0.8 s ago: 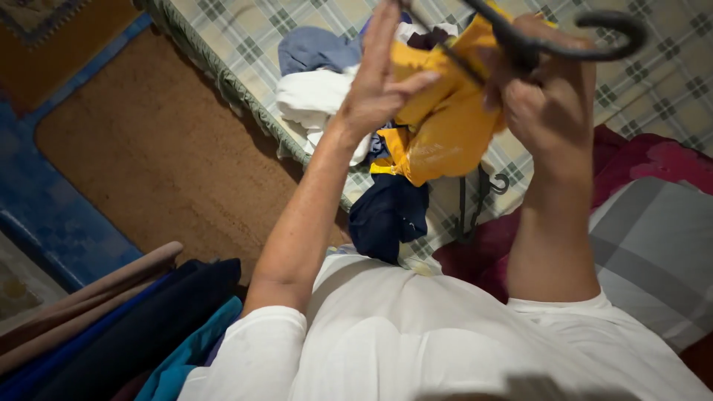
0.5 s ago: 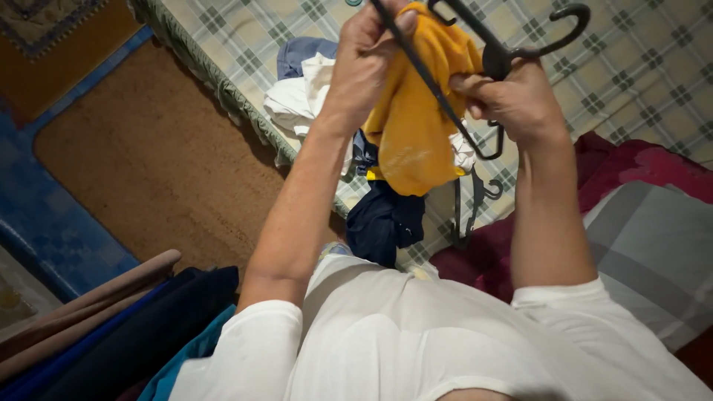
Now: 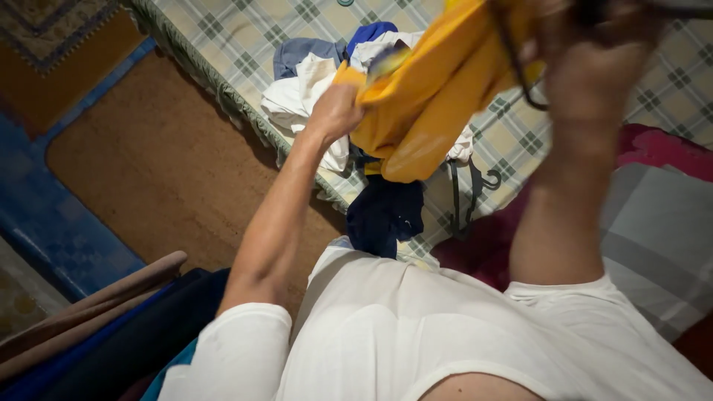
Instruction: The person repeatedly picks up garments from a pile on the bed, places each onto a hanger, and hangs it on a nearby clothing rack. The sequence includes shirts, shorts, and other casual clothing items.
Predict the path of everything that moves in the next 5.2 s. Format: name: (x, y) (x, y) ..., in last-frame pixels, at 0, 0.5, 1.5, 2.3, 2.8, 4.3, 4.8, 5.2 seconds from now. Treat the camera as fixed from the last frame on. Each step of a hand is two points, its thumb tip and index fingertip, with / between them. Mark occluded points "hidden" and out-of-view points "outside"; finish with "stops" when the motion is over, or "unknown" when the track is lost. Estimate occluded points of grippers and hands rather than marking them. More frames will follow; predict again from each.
orange-yellow shirt: (429, 95) (377, 43) (419, 147) (433, 129) (512, 200) outside outside outside
black plastic hanger: (540, 33) (605, 71) (532, 154) (458, 108) (670, 107) (385, 398) outside outside
bright yellow jersey with white stripes: hidden hidden (352, 99) (362, 95) (393, 122) (389, 142) stops
right hand: outside (658, 23)/(657, 28) (533, 175)/(533, 179) (445, 138)/(450, 133) (587, 174)/(581, 159) (414, 365)/outside outside outside

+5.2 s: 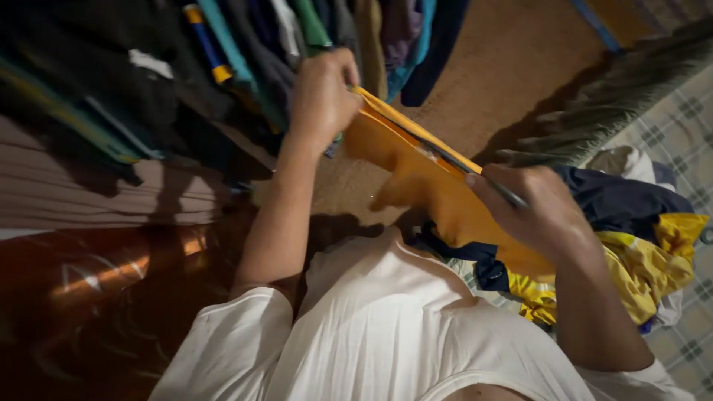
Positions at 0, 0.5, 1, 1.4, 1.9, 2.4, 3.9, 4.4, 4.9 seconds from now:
orange-yellow shirt: (440, 189) (425, 230) (356, 214) (300, 182) (244, 92) (256, 111) (182, 136) (182, 136) hidden
black plastic hanger: (462, 169) (380, 178) (282, 191) (166, 126) outside outside hidden hidden hidden
black plastic hanger: hidden hidden hidden hidden hidden hidden (290, 146) (513, 218) (632, 324)
left hand: (354, 94)/(353, 84) (344, 183)/(354, 165) (204, 84)/(145, 51) (64, 31)/(127, 20) (17, 75)/(35, 42) (70, 91)/(59, 58) (267, 166)/(275, 149) (499, 244)/(507, 237) (577, 268)/(583, 258)
right hand: (472, 183)/(484, 190) (367, 190)/(374, 190) (289, 206)/(280, 192) (173, 142)/(164, 143) (75, 20)/(81, 20) outside (293, 175)/(290, 151) (517, 245)/(510, 247) (624, 330)/(611, 332)

